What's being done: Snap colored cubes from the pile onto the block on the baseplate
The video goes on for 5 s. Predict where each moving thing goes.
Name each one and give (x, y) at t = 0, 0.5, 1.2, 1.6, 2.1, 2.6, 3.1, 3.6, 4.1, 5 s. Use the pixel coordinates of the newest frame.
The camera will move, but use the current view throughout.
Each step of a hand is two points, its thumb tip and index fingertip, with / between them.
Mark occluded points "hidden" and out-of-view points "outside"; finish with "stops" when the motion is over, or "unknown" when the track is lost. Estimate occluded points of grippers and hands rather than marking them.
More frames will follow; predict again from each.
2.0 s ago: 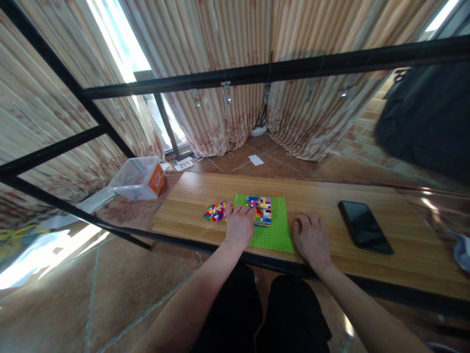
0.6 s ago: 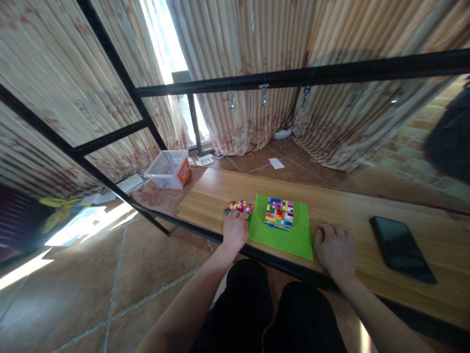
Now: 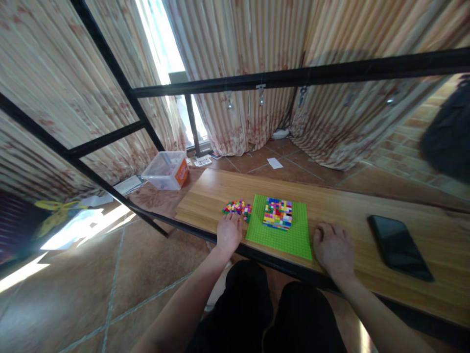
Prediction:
left hand: (239, 221)/(241, 223) (263, 214)/(268, 212) (270, 211)/(273, 211) (268, 216)/(274, 211) (265, 220)/(274, 212) (261, 219)/(269, 208) (241, 223)/(243, 216) (242, 220)/(244, 219) (237, 220)/(241, 218) (278, 216)/(281, 218)

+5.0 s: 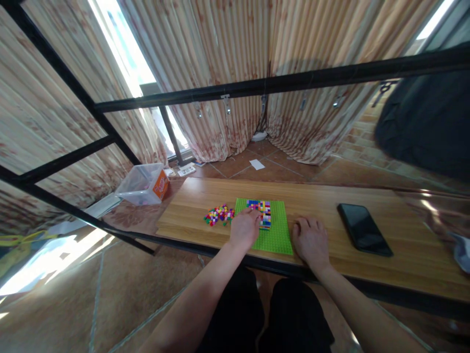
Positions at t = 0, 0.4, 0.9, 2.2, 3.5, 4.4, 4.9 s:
left hand: (258, 217)/(262, 219) (262, 217)/(260, 212) (255, 222)/(261, 214) (224, 227)/(225, 222) (258, 216)/(261, 217) (258, 221)/(262, 221) (254, 219)/(259, 217)

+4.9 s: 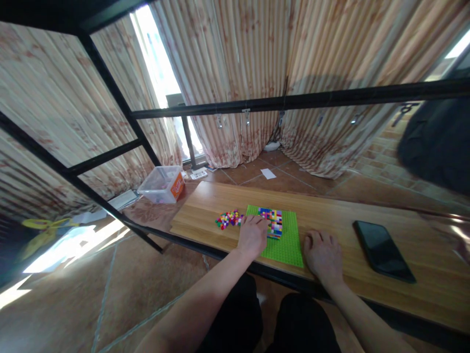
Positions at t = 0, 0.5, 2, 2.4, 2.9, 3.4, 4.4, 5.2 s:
left hand: (266, 226)/(271, 224) (226, 221)/(233, 221) (256, 221)/(260, 221) (259, 220)/(262, 220) (259, 220)/(262, 220) (260, 219)/(260, 221) stops

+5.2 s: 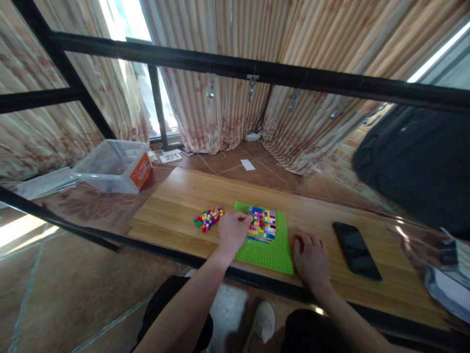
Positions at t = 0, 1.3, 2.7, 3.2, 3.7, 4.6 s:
left hand: (250, 217)/(251, 221) (217, 226)/(223, 227) (254, 220)/(259, 221) stops

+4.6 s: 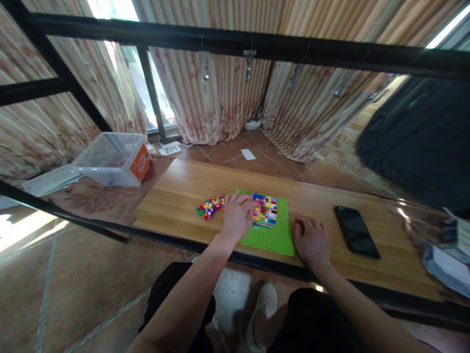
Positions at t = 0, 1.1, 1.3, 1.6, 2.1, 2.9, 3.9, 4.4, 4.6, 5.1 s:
small green cube: hidden hidden hidden hidden (231, 217) (246, 209) hidden hidden hidden hidden
left hand: (254, 206)/(258, 208) (254, 202)/(252, 198) (255, 203)/(253, 201) (233, 203)/(238, 201) (231, 220)/(234, 217) (245, 211)/(249, 211) (260, 212)/(262, 211) (261, 215)/(264, 215) (261, 218)/(265, 214) (256, 221)/(260, 207)

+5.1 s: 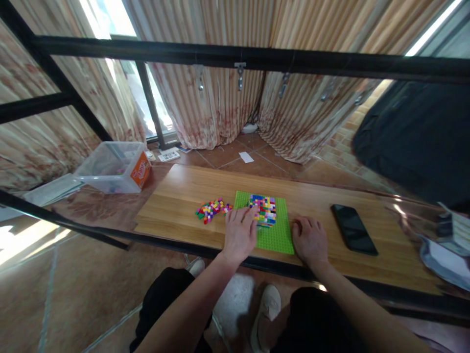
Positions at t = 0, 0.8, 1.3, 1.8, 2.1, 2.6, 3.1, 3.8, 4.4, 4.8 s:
left hand: (254, 222)/(257, 209) (229, 219)/(233, 222) (240, 211)/(246, 210) (256, 215)/(263, 206) (256, 215)/(264, 200) (256, 213)/(261, 201) (253, 205)/(252, 194) (256, 207)/(256, 197) (234, 200)/(238, 196) (222, 214)/(230, 212)

